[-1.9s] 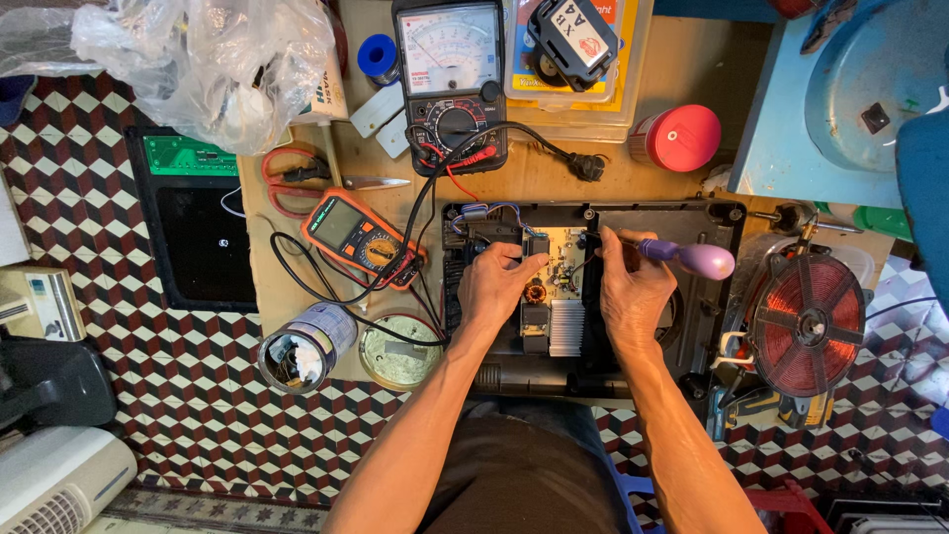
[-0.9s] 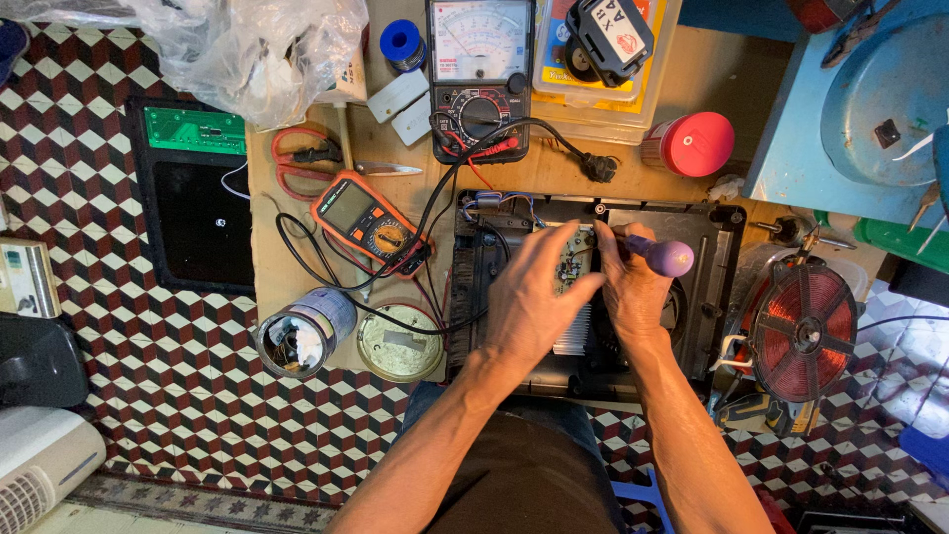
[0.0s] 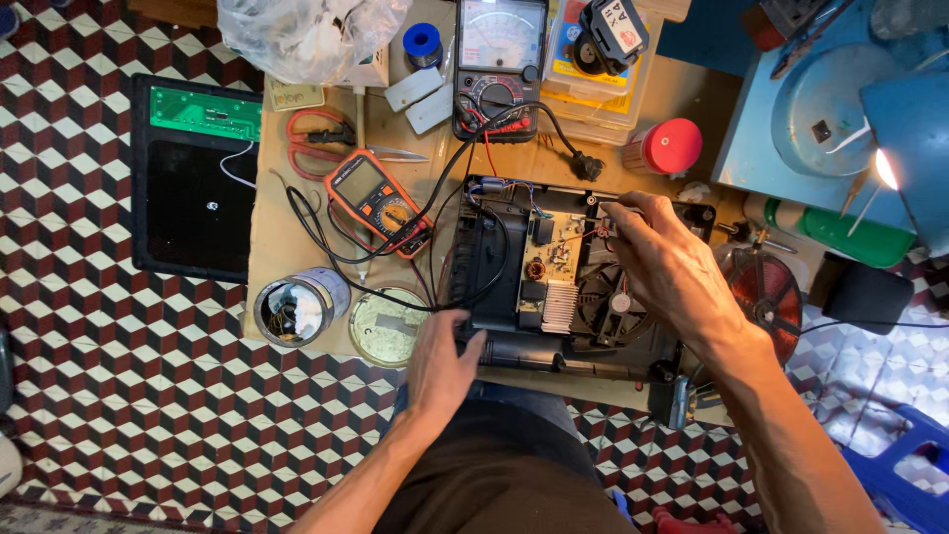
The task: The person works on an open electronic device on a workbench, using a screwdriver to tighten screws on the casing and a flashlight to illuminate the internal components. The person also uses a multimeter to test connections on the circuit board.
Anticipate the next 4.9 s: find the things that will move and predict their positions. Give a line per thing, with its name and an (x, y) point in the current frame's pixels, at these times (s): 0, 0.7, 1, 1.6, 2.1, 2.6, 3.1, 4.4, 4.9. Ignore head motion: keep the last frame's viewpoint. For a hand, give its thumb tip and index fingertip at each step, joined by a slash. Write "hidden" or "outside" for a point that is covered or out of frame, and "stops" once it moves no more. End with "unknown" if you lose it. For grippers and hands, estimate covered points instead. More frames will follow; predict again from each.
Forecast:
purple-handled screwdriver: (608, 227) (611, 269) (605, 280) (624, 279) (616, 274) (612, 270) (612, 267) (611, 261) (599, 268)
left hand: (483, 333)/(462, 311) (457, 354)/(446, 332) (458, 381)/(442, 371) (600, 260)/(628, 261) (606, 260)/(626, 261) (608, 255)/(628, 260) (607, 257)/(629, 264) (605, 252)/(621, 255) (555, 341)/(553, 349)
right hand: (615, 247)/(613, 207) (602, 265)/(629, 248) (590, 279)/(620, 262) (595, 279)/(652, 287) (603, 293)/(638, 273) (614, 282)/(632, 262) (606, 288)/(621, 269) (620, 282)/(619, 252) (602, 282)/(617, 252)

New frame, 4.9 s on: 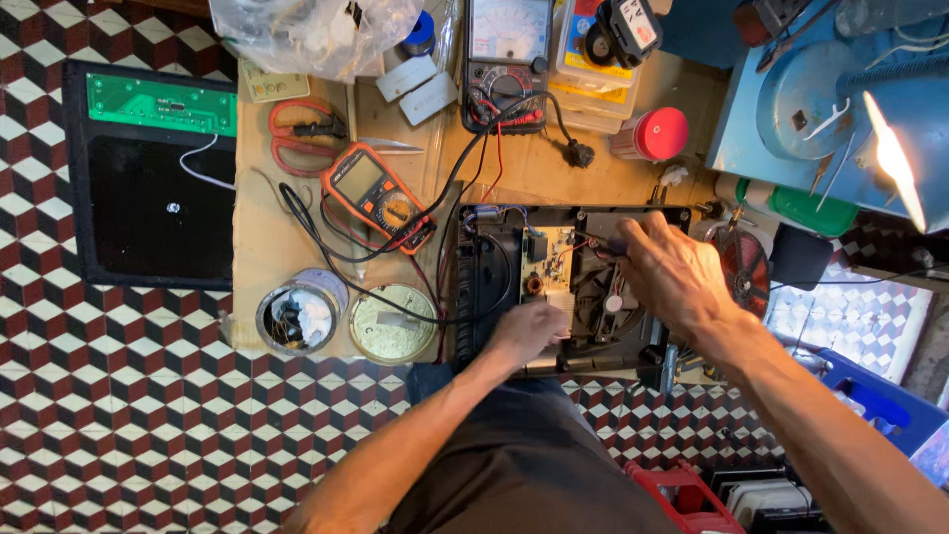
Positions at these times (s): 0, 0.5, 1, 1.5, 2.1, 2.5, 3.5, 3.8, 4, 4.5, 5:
purple-handled screwdriver: (615, 246) (626, 236) (625, 243) (632, 234) (634, 238) (624, 221) (602, 219) (596, 207) (597, 202) (613, 209) (612, 214)
left hand: (564, 320)/(559, 329) (521, 327)/(505, 300) (565, 321)/(510, 303) (543, 307)/(505, 295) (517, 299)/(501, 287) stops
right hand: (620, 260)/(632, 230) (634, 252)/(639, 232) (624, 254)/(639, 236) (634, 245)/(645, 225) (637, 253)/(645, 228) (642, 223)/(642, 211) (617, 217)/(606, 209) (610, 206)/(607, 194) (600, 209)/(605, 189) (624, 205)/(625, 195) (616, 219)/(627, 204)

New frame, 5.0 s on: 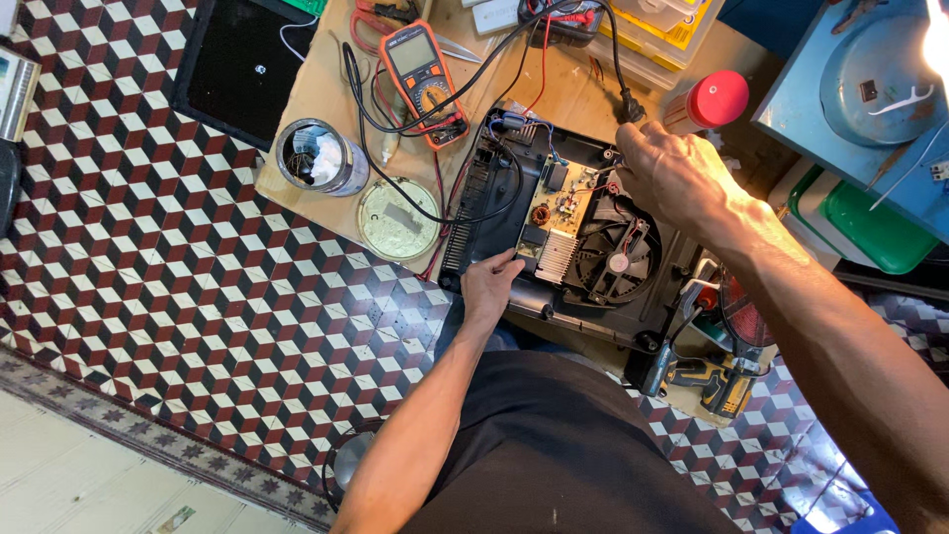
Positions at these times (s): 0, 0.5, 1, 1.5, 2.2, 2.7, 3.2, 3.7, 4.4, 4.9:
purple-handled screwdriver: (621, 162) (635, 161) (638, 163) (640, 160) (643, 156) (645, 156) (649, 159) (669, 174) (523, 327) (500, 317)
left hand: (520, 263)/(508, 250) (519, 264)/(508, 251) (518, 266)/(510, 254) (518, 267)/(511, 254) (517, 268)/(510, 254) (521, 267)/(510, 254) (531, 268)/(511, 259) (393, 263)/(386, 253) (376, 237)/(372, 218) (382, 236)/(372, 211)
right hand: (625, 168)/(639, 153) (624, 164)/(652, 145) (629, 171)/(651, 151) (630, 163)/(657, 156) (632, 160)/(660, 159) (631, 162)/(661, 157) (636, 165)/(666, 162) (670, 174)/(702, 168) (533, 342)/(548, 342) (505, 335)/(524, 332)

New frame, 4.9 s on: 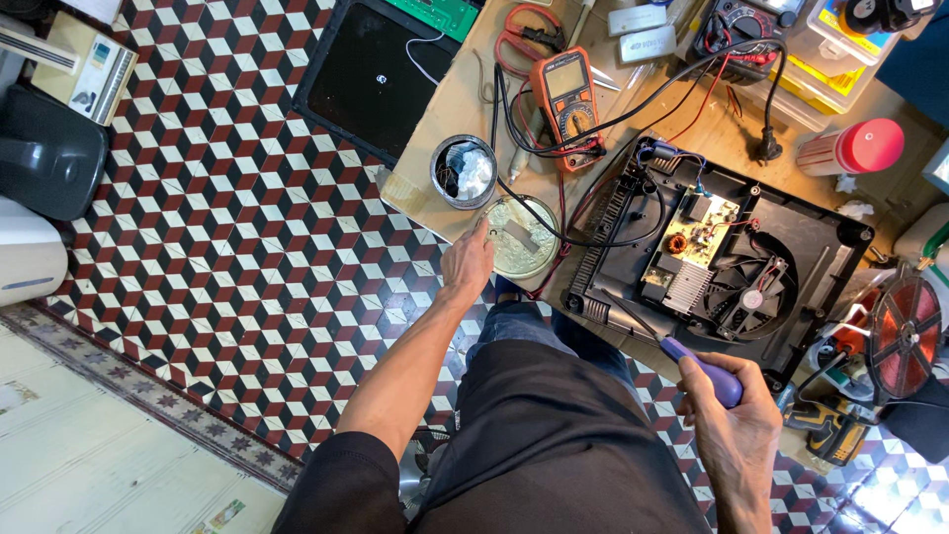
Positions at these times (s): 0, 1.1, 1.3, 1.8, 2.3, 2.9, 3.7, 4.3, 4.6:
purple-handled screwdriver: (673, 347) (653, 344) (653, 339) (657, 336) (662, 336) (662, 335) (600, 226) (584, 223) (592, 240)
left hand: (492, 245)/(483, 219) (495, 229)/(487, 206) (500, 228)/(496, 209) (501, 222)/(497, 196) (503, 214)/(498, 196) (502, 212)/(493, 208) (501, 240)/(505, 235) (505, 217)/(513, 232) (502, 219)/(509, 236)
right hand: (687, 366)/(698, 364) (664, 361)/(674, 358) (664, 357)/(675, 356) (668, 355)/(680, 353) (673, 355)/(683, 355) (671, 354)/(681, 350) (604, 228)/(617, 219) (584, 232)/(600, 224) (596, 249)/(610, 243)

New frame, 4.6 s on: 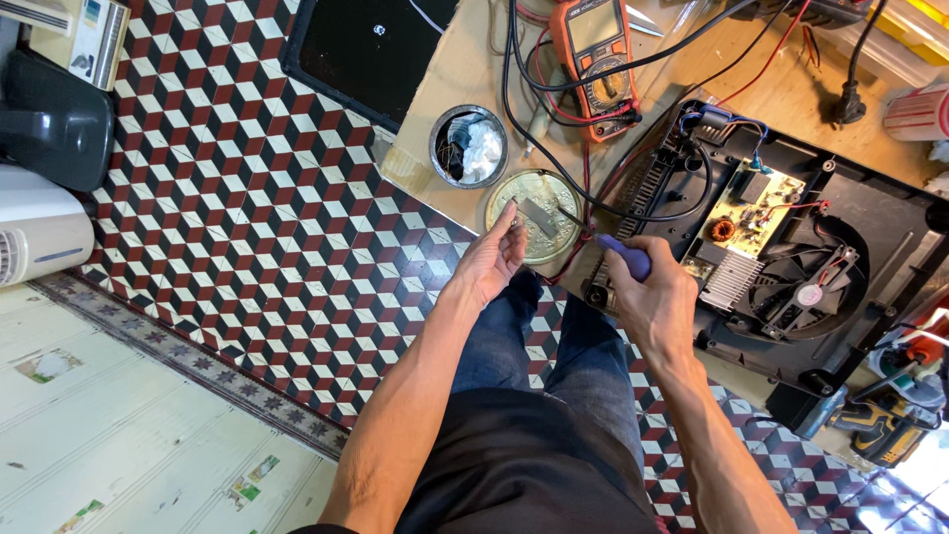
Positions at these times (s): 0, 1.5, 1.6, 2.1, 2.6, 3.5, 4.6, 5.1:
purple-handled screwdriver: (607, 242) (633, 284) (634, 285) (642, 285) (642, 286) (621, 280) (630, 278) (632, 276)
left hand: (509, 206)/(517, 223) (537, 196)/(534, 197) (534, 190)/(528, 190) (543, 184)/(534, 178) (549, 220)/(548, 214) (547, 227)/(546, 225) (527, 228)/(536, 223) (534, 221)/(537, 218)
right hand: (611, 254)/(629, 244) (647, 300)/(650, 296) (648, 301)/(651, 297) (659, 304)/(660, 300) (660, 304)/(662, 301) (641, 298)/(646, 295) (651, 293)/(653, 291) (655, 294)/(657, 291)

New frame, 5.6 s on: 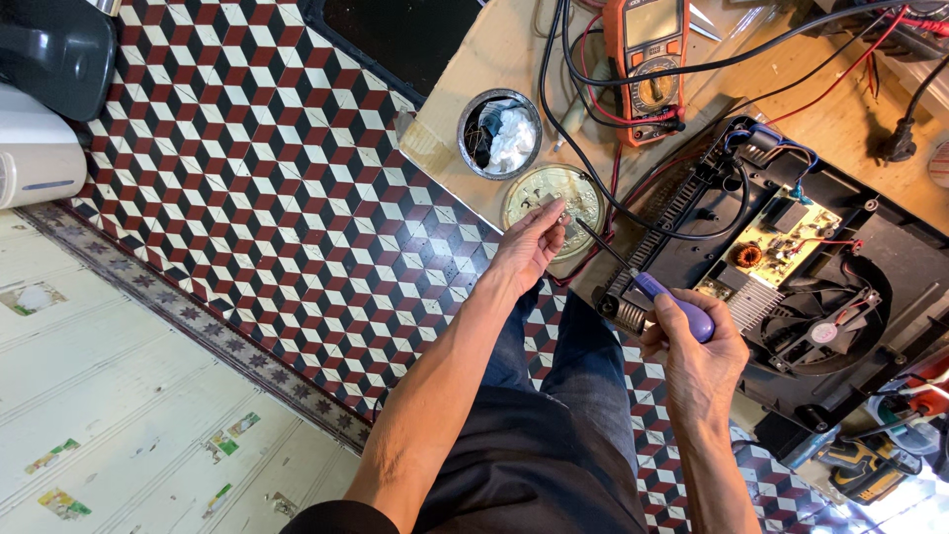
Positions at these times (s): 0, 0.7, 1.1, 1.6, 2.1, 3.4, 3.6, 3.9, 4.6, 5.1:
purple-handled screwdriver: (644, 280) (639, 283) (636, 297) (668, 357) (752, 427) (789, 416) (788, 408) (793, 404) (782, 391) (782, 382)
small metal screw: (564, 217) (566, 220) (584, 238) (608, 262) (693, 319) hidden hidden hidden hidden hidden
left hand: (556, 206)/(559, 205) (563, 206)/(565, 204) (565, 214)/(559, 208) (620, 247)/(609, 244) (694, 311)/(692, 313) (678, 287)/(657, 280) (677, 285)/(660, 278) (668, 283)/(657, 279) stops
right hand: (666, 302)/(668, 299) (662, 301)/(660, 299) (644, 320)/(660, 306) (676, 386)/(685, 379) (741, 451)/(768, 454) (786, 439)/(802, 441) (786, 432)/(801, 433) (797, 425)/(809, 426) (787, 411)/(796, 411) (789, 401)/(804, 400)

